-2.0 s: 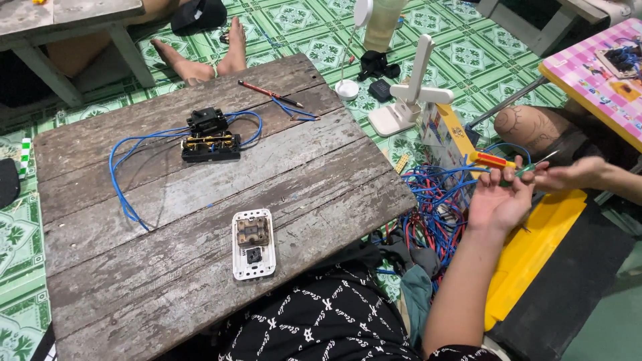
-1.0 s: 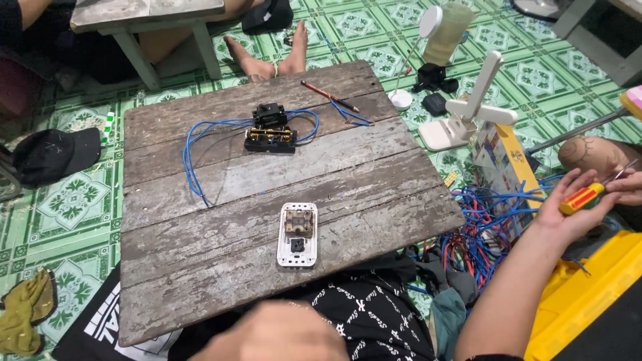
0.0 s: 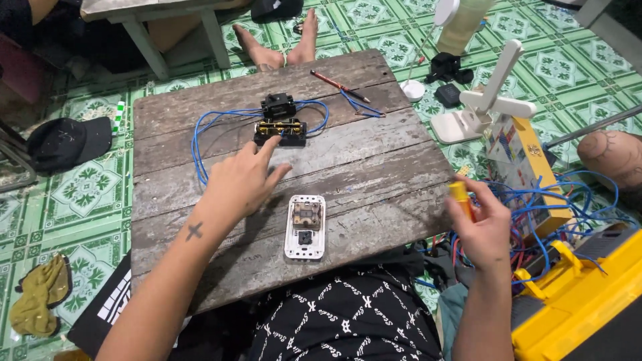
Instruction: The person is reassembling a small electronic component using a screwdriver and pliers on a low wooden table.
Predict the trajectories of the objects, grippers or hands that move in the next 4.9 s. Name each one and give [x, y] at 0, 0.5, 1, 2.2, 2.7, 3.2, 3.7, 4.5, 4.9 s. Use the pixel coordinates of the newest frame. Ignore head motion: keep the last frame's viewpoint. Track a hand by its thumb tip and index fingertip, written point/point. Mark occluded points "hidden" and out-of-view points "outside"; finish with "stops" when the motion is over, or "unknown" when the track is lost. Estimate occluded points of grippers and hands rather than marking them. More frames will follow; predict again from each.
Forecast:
yellow and red screwdriver: [461, 199] [449, 206] [436, 202] [448, 221] [438, 230] [434, 233] [391, 246] [402, 285] [403, 286]
white socket and switch plate: [306, 227] [308, 229] [295, 235] [312, 240] [309, 239] stops
left hand: [283, 165]/[275, 139] [330, 261]/[310, 204] [280, 276]/[296, 206] [320, 279]/[306, 210] [311, 267]/[310, 237] [313, 261]/[310, 236] [297, 256]/[298, 248] stops
right hand: [445, 205]/[456, 178] [452, 219]/[468, 211] [449, 211]/[462, 205] [486, 220]/[491, 212] [471, 227]/[481, 218] [467, 229]/[474, 218] [410, 254]/[415, 241] [414, 296]/[392, 275] [413, 294]/[390, 278]

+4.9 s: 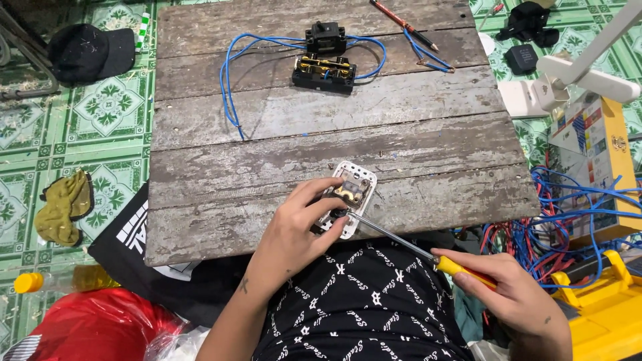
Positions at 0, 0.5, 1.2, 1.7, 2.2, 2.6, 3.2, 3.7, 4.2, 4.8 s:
yellow and red screwdriver: [449, 266] [450, 268] [447, 268] [455, 262] [475, 231] [478, 213] [492, 197] [434, 190] [422, 158] [427, 158]
left hand: [345, 221]/[344, 209] [345, 220]/[344, 208] [344, 221]/[346, 206] [346, 220]/[344, 207] [353, 221]/[339, 209] [356, 222]/[338, 198] [361, 219]/[346, 160] [363, 223]/[337, 166] stops
right hand: [460, 277]/[435, 254] [461, 276]/[435, 258] [461, 276]/[435, 261] [475, 273]/[463, 254] [520, 240]/[538, 223] [527, 223]/[566, 191] [540, 198]/[618, 133] [441, 194]/[501, 131] [435, 164]/[490, 73] [461, 134]/[528, 47]

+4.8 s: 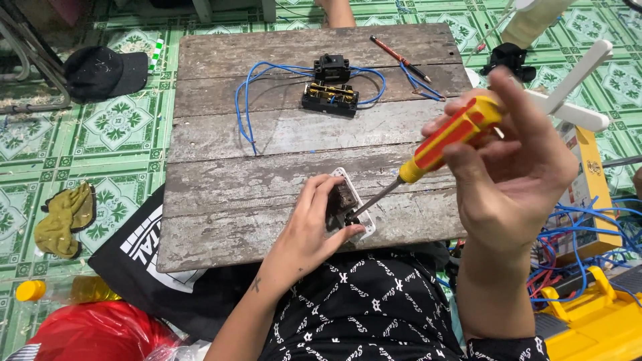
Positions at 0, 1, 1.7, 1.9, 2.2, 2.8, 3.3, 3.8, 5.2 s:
yellow and red screwdriver: [423, 162] [428, 158] [433, 161] [433, 158] [430, 175] [465, 136] [390, 165] [375, 219] [366, 247]
white socket and switch plate: [349, 204] [349, 203] [349, 203] [350, 203] [349, 202] [301, 191] [286, 185] [319, 204] [340, 216]
left hand: [364, 229]/[342, 177] [364, 228]/[341, 176] [363, 228]/[342, 178] [364, 229]/[343, 177] [362, 227]/[341, 177] [314, 209]/[297, 166] [303, 208]/[283, 173] [335, 231]/[313, 182] [353, 250]/[343, 196]
right hand: [450, 143]/[498, 78] [481, 140]/[501, 80] [458, 146]/[508, 92] [481, 136]/[509, 80] [457, 177]/[495, 106] [447, 146]/[437, 115] [391, 173]/[386, 162] [366, 227]/[354, 202] [364, 255]/[356, 234]

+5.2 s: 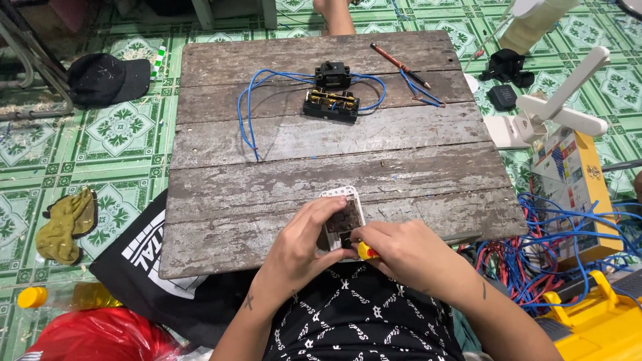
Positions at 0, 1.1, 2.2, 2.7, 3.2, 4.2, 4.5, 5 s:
yellow and red screwdriver: [368, 251] [397, 161] [400, 161] [408, 159] [400, 161] [396, 127] [393, 128] [521, 124]
white socket and switch plate: [342, 221] [264, 196] [264, 183] [264, 183] [264, 183] [283, 199] [314, 193] [337, 191]
small brass screw: hidden hidden hidden hidden [380, 114] hidden hidden [382, 132]
left hand: [355, 254]/[344, 201] [285, 210]/[262, 174] [345, 184]/[346, 174] [380, 161]/[378, 157] [379, 132]/[380, 127] [304, 223]/[301, 183] [335, 217]/[338, 182] [359, 217]/[346, 185]
right hand: [366, 259]/[358, 238] [402, 174]/[397, 159] [393, 172]/[394, 166] [416, 172]/[407, 162] [406, 171]/[394, 161] [401, 137]/[392, 129] [399, 137]/[390, 129] [474, 129]/[475, 114]

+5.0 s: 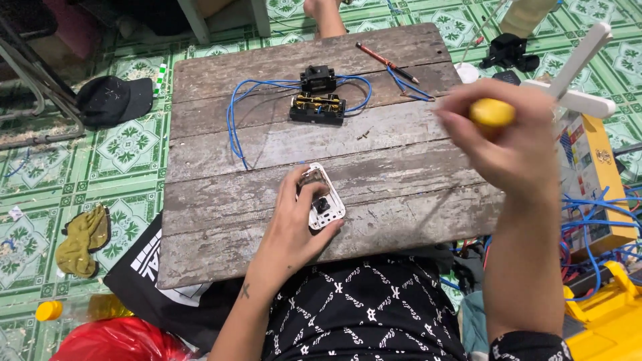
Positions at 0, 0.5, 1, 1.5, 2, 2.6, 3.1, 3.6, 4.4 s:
yellow and red screwdriver: [490, 115] [466, 222] [447, 226] [444, 224] [446, 228] [448, 225] [448, 221] [442, 220] [431, 213]
white socket and switch plate: [321, 197] [332, 209] [332, 211] [331, 212] [331, 212] [330, 212] stops
left hand: [342, 222]/[325, 190] [353, 242]/[327, 217] [346, 246]/[325, 221] [345, 247]/[327, 221] [345, 246]/[327, 222] [345, 247]/[327, 220] [346, 247]/[327, 219] stops
right hand: [443, 125]/[442, 109] [526, 238]/[553, 232] [495, 236]/[523, 233] [489, 233]/[515, 229] [486, 240]/[516, 241] [491, 237]/[518, 235] [492, 232]/[520, 230] [514, 234]/[532, 208] [486, 221]/[514, 197]

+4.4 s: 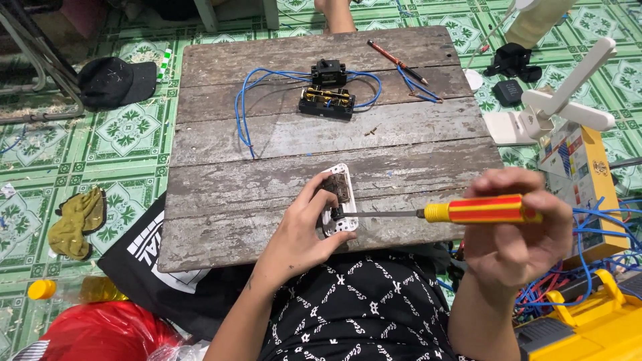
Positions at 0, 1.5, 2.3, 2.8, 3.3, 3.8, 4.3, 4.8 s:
yellow and red screwdriver: [445, 212] [447, 203] [447, 207] [451, 198] [491, 192] [494, 170] [483, 169] [441, 182]
white socket and switch plate: [337, 202] [338, 201] [337, 201] [337, 201] [339, 201] [358, 202] [362, 213] [362, 213]
left hand: [354, 236]/[335, 209] [354, 235]/[337, 207] [353, 235]/[337, 208] [354, 233]/[336, 209] [354, 235]/[338, 208] [357, 223]/[355, 211] [365, 214]/[353, 213] [377, 156]/[372, 149]
right hand: [499, 222]/[531, 199] [504, 210]/[552, 170] [490, 218]/[583, 183] [505, 202]/[564, 164] [551, 195]/[588, 165] [537, 177]/[566, 154] [522, 175]/[541, 155] [464, 202]/[473, 178]

